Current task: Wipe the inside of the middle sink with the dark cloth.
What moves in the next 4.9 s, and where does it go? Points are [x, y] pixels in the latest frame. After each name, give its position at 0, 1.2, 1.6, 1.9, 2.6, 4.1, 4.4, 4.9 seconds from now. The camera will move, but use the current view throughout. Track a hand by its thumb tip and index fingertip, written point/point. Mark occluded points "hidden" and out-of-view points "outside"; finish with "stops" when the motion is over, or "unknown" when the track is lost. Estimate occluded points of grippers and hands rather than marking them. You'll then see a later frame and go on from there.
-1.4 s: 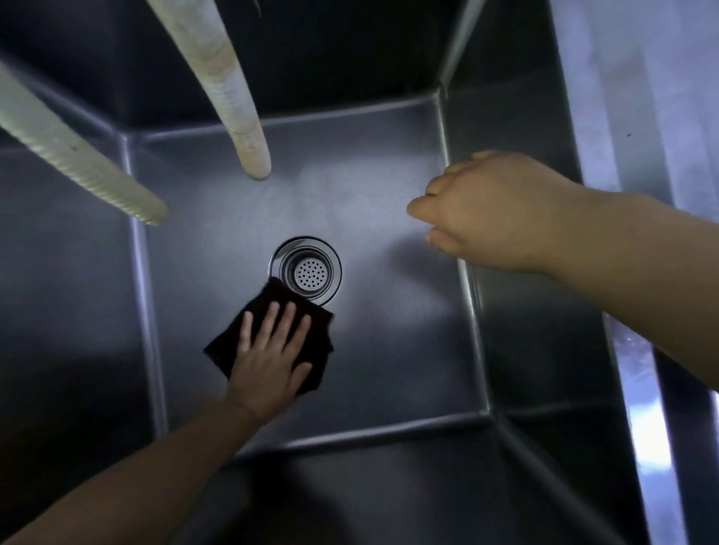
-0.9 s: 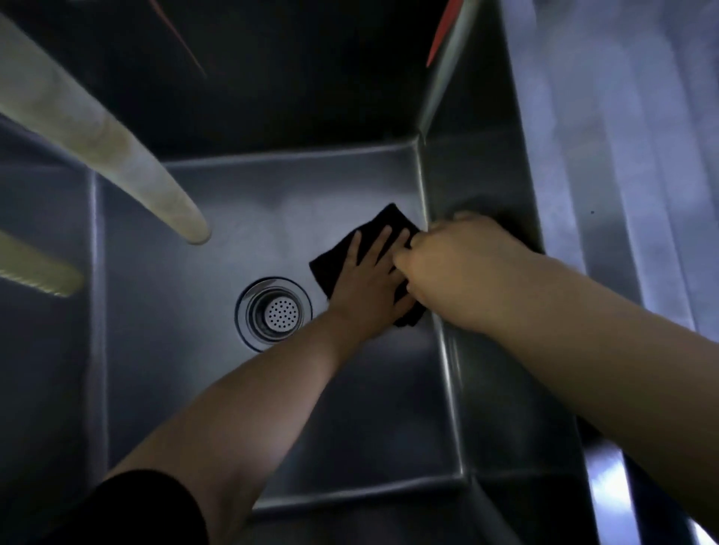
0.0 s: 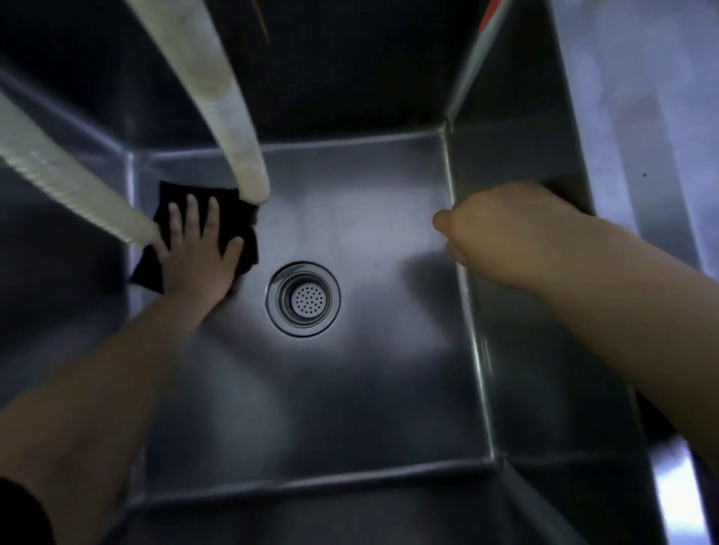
dark cloth: [200, 236] [233, 315] [290, 219] [371, 298] [214, 240] [211, 453] [292, 488] [237, 499]
left hand: [236, 240]/[210, 202] [168, 384]/[180, 364] [145, 376]/[150, 351] [130, 373]/[132, 357] [123, 365]/[122, 334] outside/[8, 480] outside/[17, 484] [39, 501]/[76, 449]
right hand: [461, 230]/[461, 232] [201, 367]/[194, 320] [260, 249]/[266, 206] [342, 328]/[343, 277] [188, 281]/[179, 234] [193, 519]/[193, 498] [277, 524]/[260, 486] [225, 522]/[218, 490]

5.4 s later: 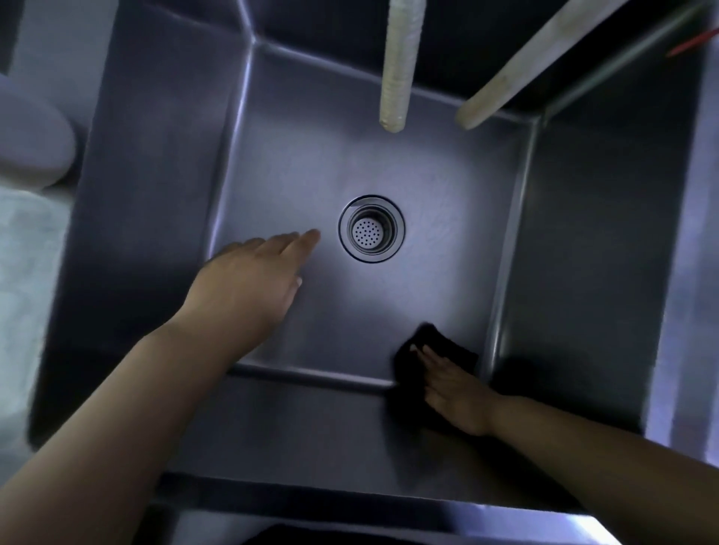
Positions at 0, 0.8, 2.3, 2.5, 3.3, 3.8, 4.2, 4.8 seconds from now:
dark cloth: [433, 365] [411, 162] [340, 362] [277, 394] hidden hidden hidden outside
left hand: [283, 285]/[304, 238] [301, 250]/[309, 210] [170, 404]/[172, 381] [145, 419]/[139, 383] unknown
right hand: [412, 395]/[407, 352] [378, 165]/[401, 125] [368, 373]/[338, 323] [298, 408]/[250, 354] unknown

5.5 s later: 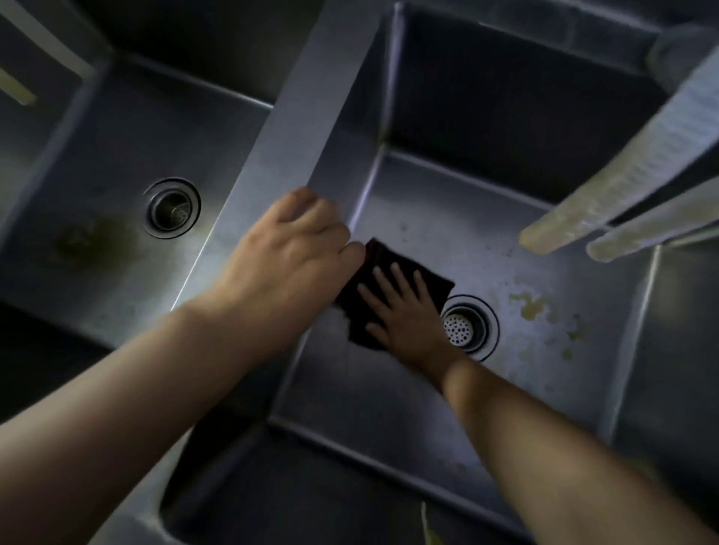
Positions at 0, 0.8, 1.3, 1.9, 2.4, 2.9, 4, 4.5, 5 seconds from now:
dark cloth: [391, 292] [332, 382] [374, 269] [446, 207] [583, 341] [552, 297] [449, 372] [416, 370] [500, 294]
left hand: [332, 243]/[337, 259] [310, 213]/[329, 222] [318, 208]/[330, 222] [323, 208]/[329, 226] [375, 329]/[388, 289] [354, 335]/[376, 293] [355, 346]/[377, 296] [360, 350]/[379, 295] [359, 370]/[379, 297]
right hand: [372, 327]/[367, 293] [317, 419]/[307, 393] [350, 279]/[348, 248] [417, 219]/[429, 183] [550, 340]/[574, 316] [517, 289]/[553, 266] [412, 385]/[428, 338] [391, 387]/[395, 341] [480, 305]/[497, 270]

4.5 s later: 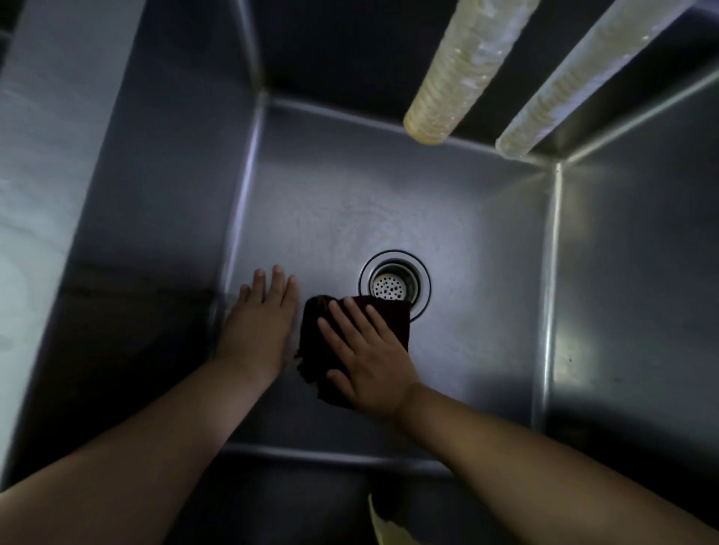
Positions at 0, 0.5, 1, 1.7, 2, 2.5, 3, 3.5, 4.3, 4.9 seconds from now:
dark cloth: [353, 343] [425, 240] [372, 347] [499, 224] [410, 196] [311, 153] [498, 220] [382, 344] [493, 296] [362, 407]
left hand: [284, 337]/[293, 268] [288, 359]/[294, 271] [288, 352]/[293, 268] [279, 341]/[288, 267] [272, 321]/[286, 260] [278, 328]/[286, 262] [278, 341]/[289, 265] [281, 350]/[290, 270] [290, 367]/[295, 275] [289, 363]/[294, 272]
right hand: [328, 368]/[323, 316] [406, 256]/[418, 216] [347, 373]/[345, 320] [472, 220]/[501, 191] [379, 197]/[410, 167] [291, 179]/[289, 133] [471, 228]/[492, 191] [349, 368]/[357, 315] [468, 322]/[461, 270] [354, 448]/[328, 406]

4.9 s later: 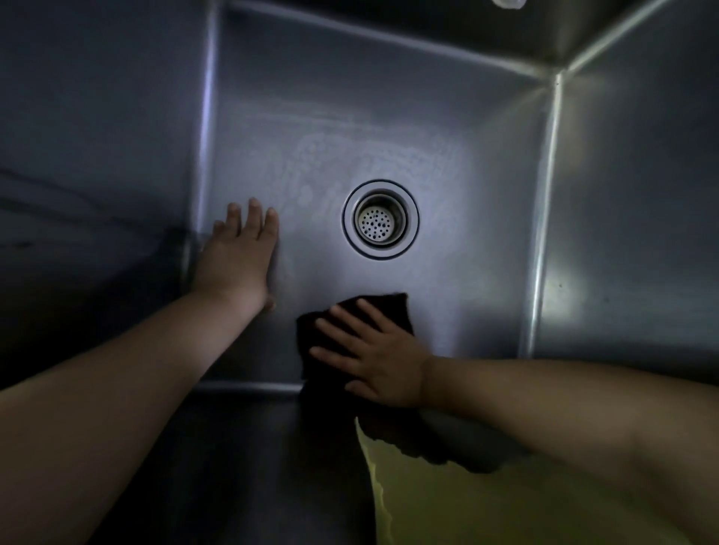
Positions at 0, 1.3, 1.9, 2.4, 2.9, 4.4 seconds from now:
dark cloth: [352, 340] [464, 296] [473, 295] [487, 208] [513, 238] [469, 259]
left hand: [274, 300]/[271, 205] [277, 303]/[273, 211] [477, 320]/[512, 298] [506, 221]/[518, 181] [542, 276]/[548, 218] [481, 301]/[505, 260]
right hand: [345, 379]/[317, 341] [444, 339]/[434, 274] [695, 362]/[678, 373] [689, 362]/[700, 379] outside/[682, 378] [675, 377]/[677, 375]

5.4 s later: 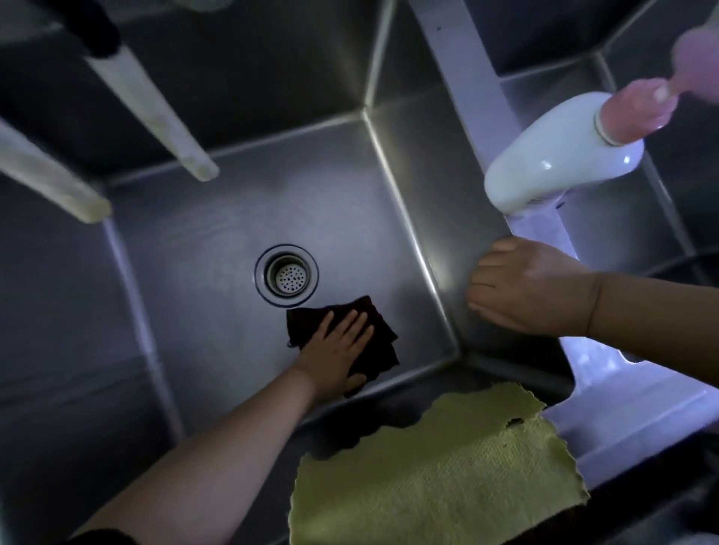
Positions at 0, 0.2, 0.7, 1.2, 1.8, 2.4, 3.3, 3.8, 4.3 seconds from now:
dark cloth: [343, 340] [345, 345] [304, 344] [251, 210] [306, 272] [301, 267] [300, 274] [299, 277] [312, 279]
left hand: [363, 372]/[370, 325] [316, 375]/[323, 323] [208, 368]/[203, 338] [206, 365]/[196, 339] [197, 378]/[210, 354] [221, 371]/[217, 345] [221, 370]/[217, 351] [222, 374]/[217, 355] [223, 376]/[217, 363]
right hand: [473, 291]/[494, 300] [444, 325]/[452, 315] [320, 385]/[289, 363] [236, 244]/[229, 206] [278, 294]/[283, 278] [283, 293]/[283, 287] [279, 290]/[277, 280] [266, 293]/[280, 290] [292, 304]/[288, 281]

